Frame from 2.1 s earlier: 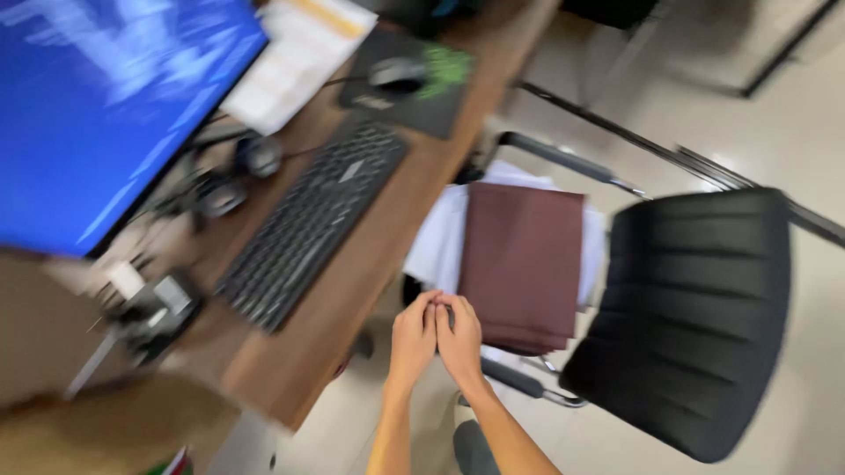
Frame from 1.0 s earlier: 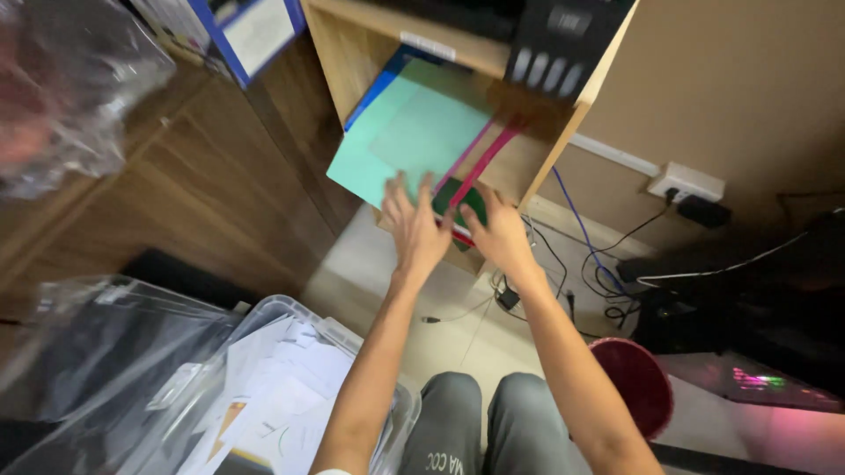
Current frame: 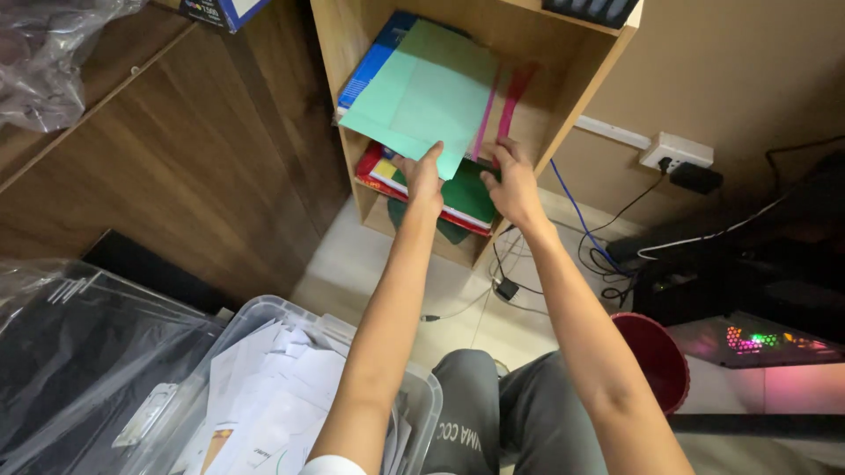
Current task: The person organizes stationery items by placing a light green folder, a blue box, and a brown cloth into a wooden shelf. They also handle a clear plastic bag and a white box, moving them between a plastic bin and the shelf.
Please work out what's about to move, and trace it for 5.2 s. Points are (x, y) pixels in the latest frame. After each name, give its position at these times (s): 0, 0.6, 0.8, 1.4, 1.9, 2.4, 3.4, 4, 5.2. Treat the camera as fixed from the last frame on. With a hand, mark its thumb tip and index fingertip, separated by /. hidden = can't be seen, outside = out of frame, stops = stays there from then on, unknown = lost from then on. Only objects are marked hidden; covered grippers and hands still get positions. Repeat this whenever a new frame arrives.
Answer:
light green paper folder: (420, 95) (441, 94) stops
clear zip bags with pink strips: (469, 106) (472, 104) (476, 111) (505, 105) (513, 127) (509, 131) (518, 121) (504, 116) (504, 116)
clear plastic cup: hidden hidden hidden (564, 74) (564, 74) (551, 89) (538, 116) (539, 187) outside
left hand: (441, 146)/(411, 143) (469, 168)/(462, 167) (489, 188)/(487, 191) (546, 120)/(543, 109) (542, 121)/(546, 91) (543, 121)/(540, 96) (531, 144)/(532, 126) (513, 192)/(508, 189) outside
right hand: (483, 176)/(487, 147) (494, 168)/(491, 156) (502, 173)/(499, 160) (542, 165)/(543, 155) (544, 185)/(545, 178) (549, 186)/(553, 177) (540, 178)/(550, 173) (525, 220)/(575, 164) outside

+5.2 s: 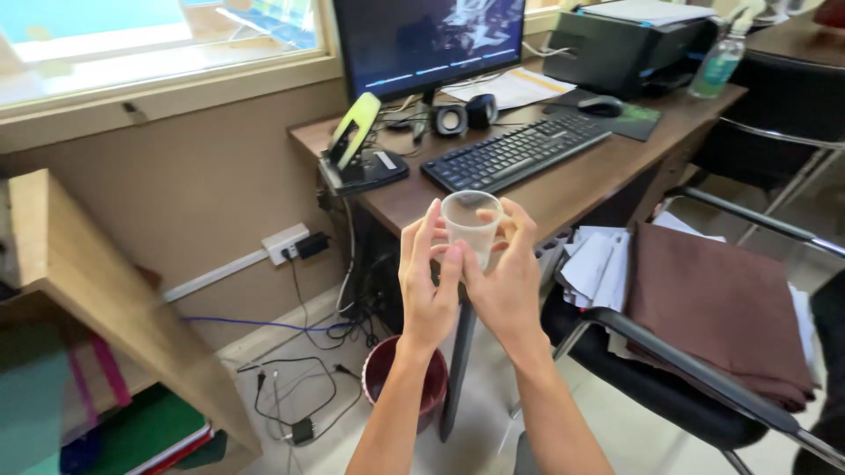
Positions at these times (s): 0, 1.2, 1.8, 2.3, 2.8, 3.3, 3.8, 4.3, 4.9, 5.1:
light green paper folder: outside outside outside outside outside (20, 407) (10, 443) (16, 456) outside outside
clear zip bags with pink strips: (82, 376) (82, 376) (82, 376) (82, 376) (82, 376) (82, 376) (75, 392) (78, 404) (135, 444) (134, 460)
clear plastic cup: (470, 228) (487, 202) hidden hidden hidden hidden hidden hidden hidden hidden
left hand: (459, 245)/(439, 203) (437, 288)/(411, 244) outside (1, 458)/outside outside outside outside outside outside outside
right hand: (461, 243)/(509, 200) (447, 299)/(475, 296) (143, 452)/(140, 418) (59, 440)/(70, 436) (94, 428)/(105, 414) (112, 406)/(115, 401) (107, 437)/(111, 429) (117, 419)/(115, 414) (135, 428)/(137, 431) (146, 456)/(145, 446)

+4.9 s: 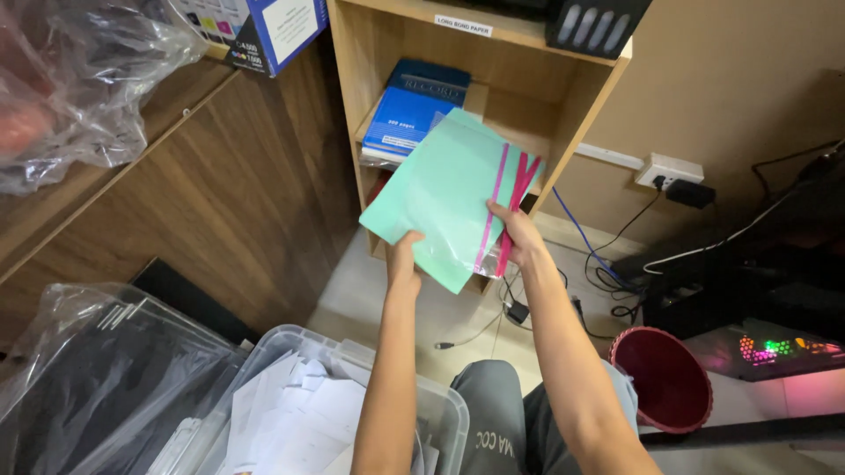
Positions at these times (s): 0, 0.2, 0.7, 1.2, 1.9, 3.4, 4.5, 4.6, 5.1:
light green paper folder: (449, 198) (452, 206) (438, 301) (392, 324) (356, 343) (337, 409) (403, 326) (410, 341) (450, 330)
clear zip bags with pink strips: (473, 208) (469, 218) (459, 299) (429, 300) (446, 305) hidden (329, 464) stops
left hand: (419, 235)/(409, 221) (423, 265)/(412, 246) (388, 327)/(393, 302) (361, 356)/(366, 346) (347, 370)/(337, 346) (297, 413)/(297, 406) (366, 381)/(369, 364) (368, 382)/(370, 365) (379, 385)/(383, 358)
right hand: (490, 201)/(483, 203) (486, 223)/(484, 216) (480, 301)/(473, 282) (456, 308)/(451, 292) (480, 309)/(478, 300) (398, 377)/(384, 372) (445, 339)/(442, 336) (447, 338)/(444, 330) (446, 343)/(446, 330)

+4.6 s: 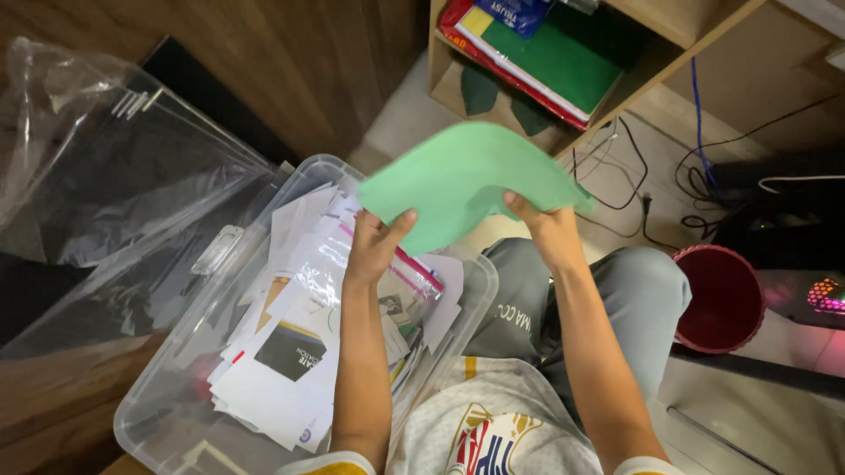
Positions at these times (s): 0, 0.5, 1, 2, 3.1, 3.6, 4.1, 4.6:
light green paper folder: (469, 182) (523, 178) (489, 178) (392, 186) (451, 165) (457, 130) (452, 90) (472, 95)
left hand: (412, 213)/(415, 198) (428, 216)/(438, 190) (415, 209)/(418, 213) (373, 223)/(378, 220) (428, 157)/(433, 132) (462, 121)/(456, 113) (470, 96)/(461, 95) (476, 87)/(464, 77)
right hand: (506, 192)/(505, 183) (506, 197)/(508, 184) (496, 197)/(500, 185) (473, 210)/(474, 188) (477, 177)/(490, 159) (461, 130)/(479, 114) (486, 84)/(491, 76) (486, 75)/(489, 55)

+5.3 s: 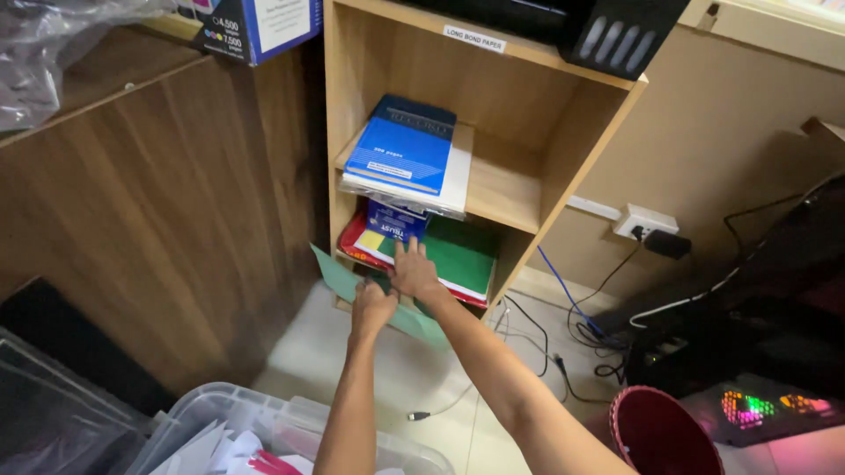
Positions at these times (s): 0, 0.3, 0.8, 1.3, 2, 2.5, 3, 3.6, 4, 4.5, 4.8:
light green paper folder: (380, 298) (376, 284) (377, 292) (389, 308) (408, 348) (397, 388) (342, 353) outside outside outside outside
blue and white Trust box: (396, 223) (391, 215) (390, 218) (394, 247) (424, 286) (435, 325) (418, 347) (274, 449) outside hidden hidden
left hand: (395, 290)/(374, 283) (396, 283)/(373, 277) (394, 284)/(371, 277) (377, 271)/(374, 278) (392, 314)/(373, 321) (379, 389)/(385, 397) (377, 397)/(388, 385) outside outside outside outside
right hand: (390, 273)/(400, 239) (399, 239)/(404, 201) (411, 235)/(405, 207) (410, 257)/(405, 236) (448, 326)/(432, 306) (482, 352)/(476, 333) (462, 395)/(460, 349) outside/(340, 430) outside outside outside

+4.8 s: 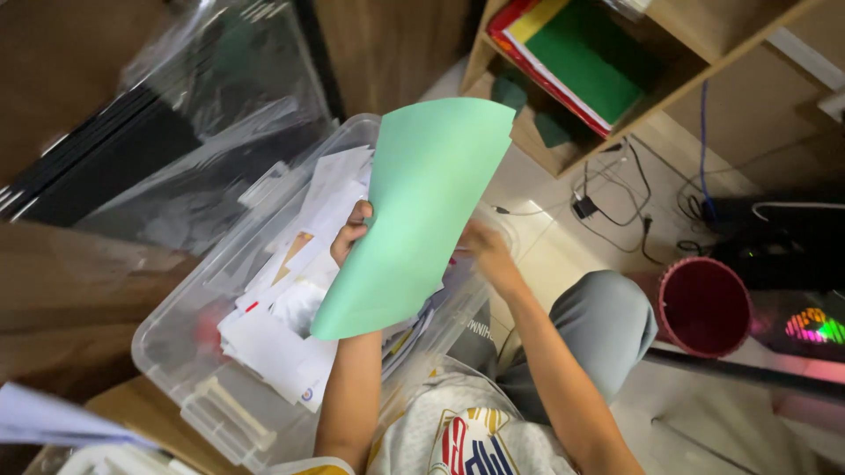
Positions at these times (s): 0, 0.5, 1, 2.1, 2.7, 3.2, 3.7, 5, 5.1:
light green paper folder: (420, 211) (469, 220) (497, 193) (527, 157) (544, 123) (519, 106) (508, 100) (550, 78) (550, 76)
left hand: (364, 229)/(370, 218) (422, 196)/(408, 157) (474, 188)/(445, 132) (495, 145)/(486, 124) (503, 111)/(501, 105) (491, 89)/(486, 82) (493, 83)/(486, 76) (527, 80)/(518, 71) (528, 82)/(519, 76)
right hand: (462, 231)/(448, 230) (526, 199)/(527, 188) (557, 193)/(558, 186) (624, 173)/(595, 163) (606, 119)/(589, 118) (581, 119)/(600, 97) (566, 121)/(582, 97) (601, 112)/(600, 111) (596, 123)/(605, 122)

